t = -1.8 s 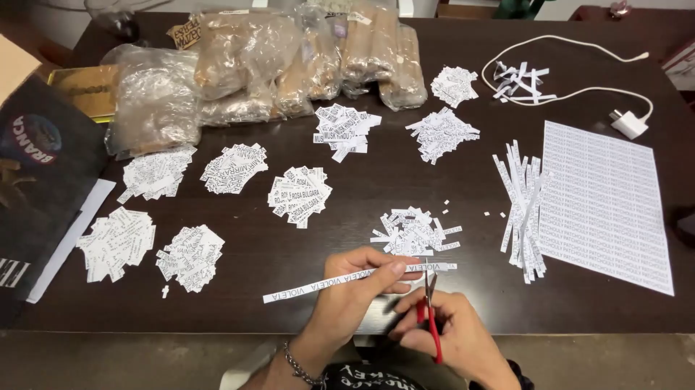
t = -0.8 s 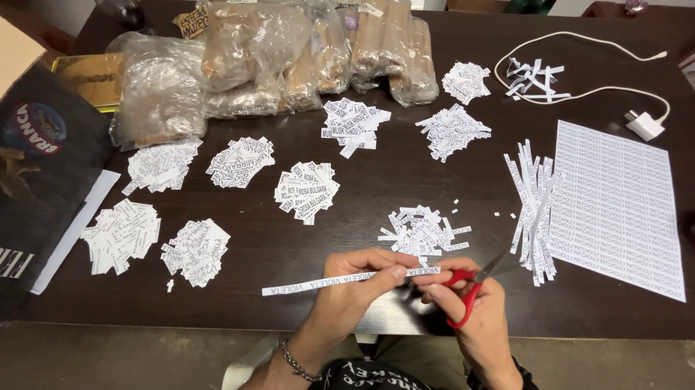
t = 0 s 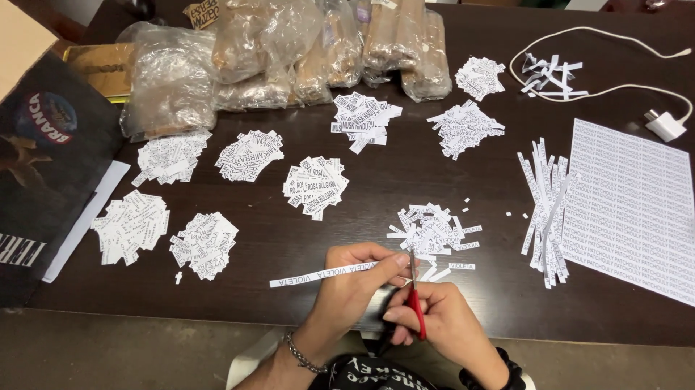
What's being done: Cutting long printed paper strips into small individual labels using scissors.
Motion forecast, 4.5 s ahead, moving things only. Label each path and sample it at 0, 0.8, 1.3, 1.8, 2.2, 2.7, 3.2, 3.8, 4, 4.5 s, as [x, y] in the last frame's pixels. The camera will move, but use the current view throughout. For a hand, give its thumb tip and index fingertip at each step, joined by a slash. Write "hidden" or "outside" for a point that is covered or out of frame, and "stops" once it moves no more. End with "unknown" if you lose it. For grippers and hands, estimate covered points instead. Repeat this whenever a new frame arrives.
red-handled scissors: [415, 295] [482, 264] [422, 294] [456, 278] [485, 259] [422, 290] [454, 278] [450, 280] [421, 293] [449, 277]
printed VIOLETA paper strip: [341, 271] [374, 263] [374, 257] [371, 257] [398, 259] [391, 254] [388, 258] [403, 244] [403, 251] [400, 255]
left hand: [406, 256]/[411, 266] [403, 264]/[408, 262] [410, 259]/[417, 259] [411, 255]/[420, 253] [405, 260]/[411, 265] [412, 248]/[416, 253] [412, 254]/[419, 257] [400, 245]/[407, 243] [415, 248]/[416, 253] [411, 256]/[401, 260]
right hand: [387, 313]/[390, 317] [438, 262]/[449, 243] [392, 315]/[390, 295] [425, 272]/[423, 266] [437, 257]/[437, 257] [391, 310]/[394, 303] [423, 272]/[420, 267] [421, 290]/[412, 277] [389, 314]/[389, 300] [422, 288]/[413, 281]

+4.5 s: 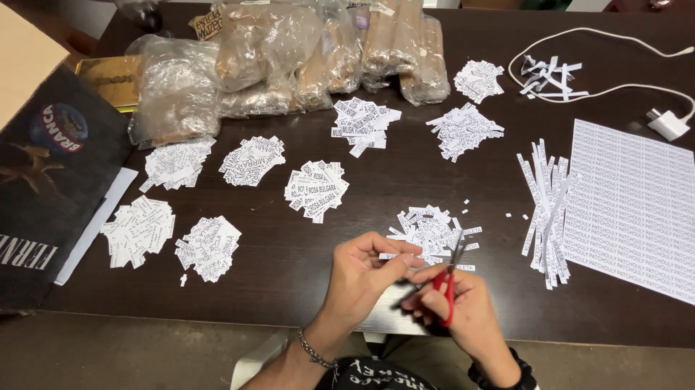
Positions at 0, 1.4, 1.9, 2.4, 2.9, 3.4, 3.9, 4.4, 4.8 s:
red-handled scissors: [448, 278] [429, 301] [539, 305] [620, 355] [579, 325] [517, 280] [491, 274] [455, 292] [429, 301]
printed VIOLETA paper strip: [397, 257] [416, 267] hidden hidden hidden hidden hidden hidden hidden
printed VIOLETA paper strip: hidden hidden hidden hidden [546, 264] [433, 305] [364, 276] [353, 250] [361, 254]
left hand: [409, 257]/[399, 262] [409, 277]/[411, 286] [436, 235]/[428, 222] [534, 235]/[545, 250] [542, 268]/[550, 269] [397, 329]/[403, 339] [415, 325]/[409, 284] [389, 253]/[395, 263] [400, 259]/[399, 263]
right hand: [421, 290]/[413, 283] [405, 331]/[409, 320] [515, 317]/[492, 313] [605, 368]/[554, 341] [538, 315]/[510, 308] [467, 278]/[466, 282] [441, 263]/[450, 257] [428, 293]/[413, 302] [398, 317]/[397, 306]

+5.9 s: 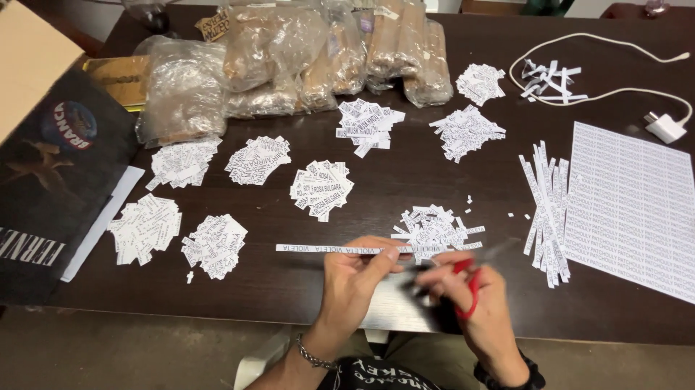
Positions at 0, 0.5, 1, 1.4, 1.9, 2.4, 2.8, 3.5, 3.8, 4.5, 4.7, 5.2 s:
red-handled scissors: [469, 282] [423, 294] [474, 265] [490, 254] [425, 284] [480, 261] [469, 271] [424, 283] [480, 265] [420, 290] [422, 288] [455, 274]
printed VIOLETA paper strip: [358, 250] [367, 250] [362, 255] [376, 247] [383, 249] [384, 253] [389, 241] [394, 251] [405, 262] [411, 247] [405, 251] [404, 254]
left hand: [396, 249]/[407, 249] [409, 251]/[413, 255] [414, 260]/[420, 265] [391, 247]/[401, 244] [415, 249]/[418, 251] [419, 255]/[426, 251] [394, 241]/[403, 241] [410, 252]/[416, 256] [421, 262]/[430, 263] [410, 248]/[414, 247] [413, 252]/[417, 254] [409, 257]/[414, 254]
right hand: [439, 273]/[422, 278] [390, 308]/[389, 297] [428, 260]/[427, 262] [444, 252]/[446, 250] [395, 302]/[399, 301] [433, 256]/[441, 245] [434, 270]/[432, 263] [394, 297]/[393, 302] [432, 261]/[431, 266] [391, 309]/[391, 301] [393, 303]/[398, 303] [428, 282]/[420, 282]

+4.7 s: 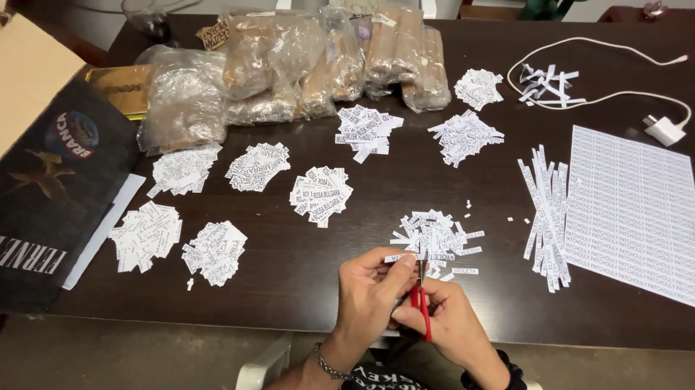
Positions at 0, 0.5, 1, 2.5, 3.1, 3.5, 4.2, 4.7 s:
red-handled scissors: [421, 295] [455, 280] [461, 292] [599, 366] [649, 348] [685, 332] [556, 303] [570, 291]
printed VIOLETA paper strip: hidden hidden hidden hidden hidden [593, 184] [546, 194] [526, 267]
left hand: [411, 258]/[415, 260] [408, 264]/[413, 261] [412, 261]/[414, 257] [552, 245]/[555, 256] [582, 206]/[602, 211] [601, 156]/[600, 155] [543, 137]/[542, 125] [522, 260]/[530, 263]
right hand: [392, 310]/[398, 310] [428, 288]/[420, 288] [432, 301]/[427, 299] [590, 373]/[540, 345] [631, 350]/[584, 323] [620, 295]/[645, 284] [515, 304]/[505, 281] [514, 269]/[529, 248]

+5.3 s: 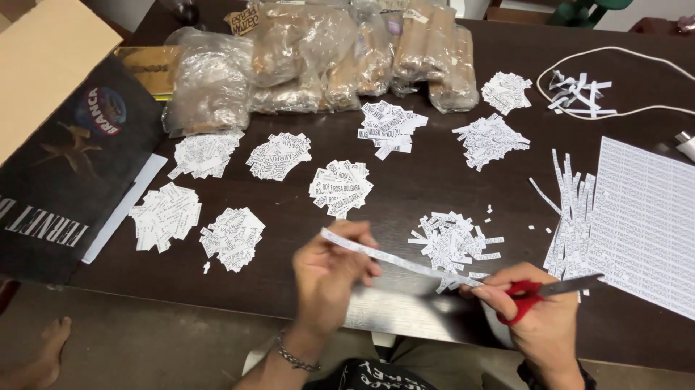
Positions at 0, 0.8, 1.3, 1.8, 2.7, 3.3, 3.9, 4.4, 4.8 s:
red-handled scissors: [538, 292] [444, 304] [448, 299] [507, 281] [439, 291] [494, 278] [438, 295] [498, 279] [514, 275]
printed VIOLETA paper strip: [402, 262] [378, 243] [391, 254] [389, 264] [385, 249] [393, 248] [399, 253] [400, 258] [417, 256]
left hand: [363, 249]/[368, 230] [417, 243]/[424, 251] [427, 256]/[435, 264] [431, 267]/[438, 268] [430, 252]/[437, 257] [413, 248]/[421, 248] [433, 257]/[438, 263] [438, 267]/[444, 265] [416, 253]/[423, 254]
right hand: [477, 286]/[486, 289] [411, 325]/[415, 313] [413, 314]/[417, 314] [456, 270]/[460, 273] [408, 302]/[405, 305] [460, 269]/[449, 269] [407, 308]/[406, 305] [447, 272]/[444, 282] [464, 267]/[463, 274]

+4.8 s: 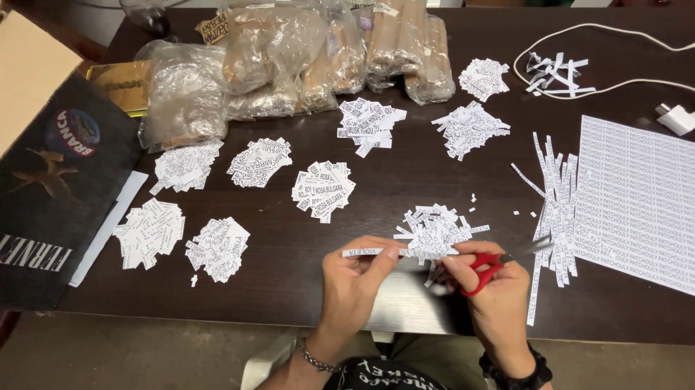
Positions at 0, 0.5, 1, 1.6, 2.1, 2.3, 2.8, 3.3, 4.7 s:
red-handled scissors: [497, 262] [427, 288] [480, 264] [418, 294] [435, 288] [490, 296] [654, 360] [549, 362] [491, 355]
printed VIOLETA paper strip: [536, 269] [536, 269] [536, 269] [536, 269] [536, 269] [536, 269] [558, 274] [548, 294] [387, 315]
left hand: [396, 250]/[403, 250] [412, 249]/[418, 249] [418, 258]/[424, 260] [408, 246]/[412, 243] [409, 247]/[413, 250] [432, 253]/[387, 278] [523, 333]/[544, 319] [523, 336]/[515, 339] [445, 319]/[440, 329]
right hand: [448, 259]/[447, 265] [397, 306]/[396, 301] [431, 264]/[437, 249] [388, 317]/[389, 305] [420, 312]/[404, 303] [477, 304]/[450, 311] [627, 348]/[602, 324] [505, 343]/[521, 310] [458, 324]/[455, 312]

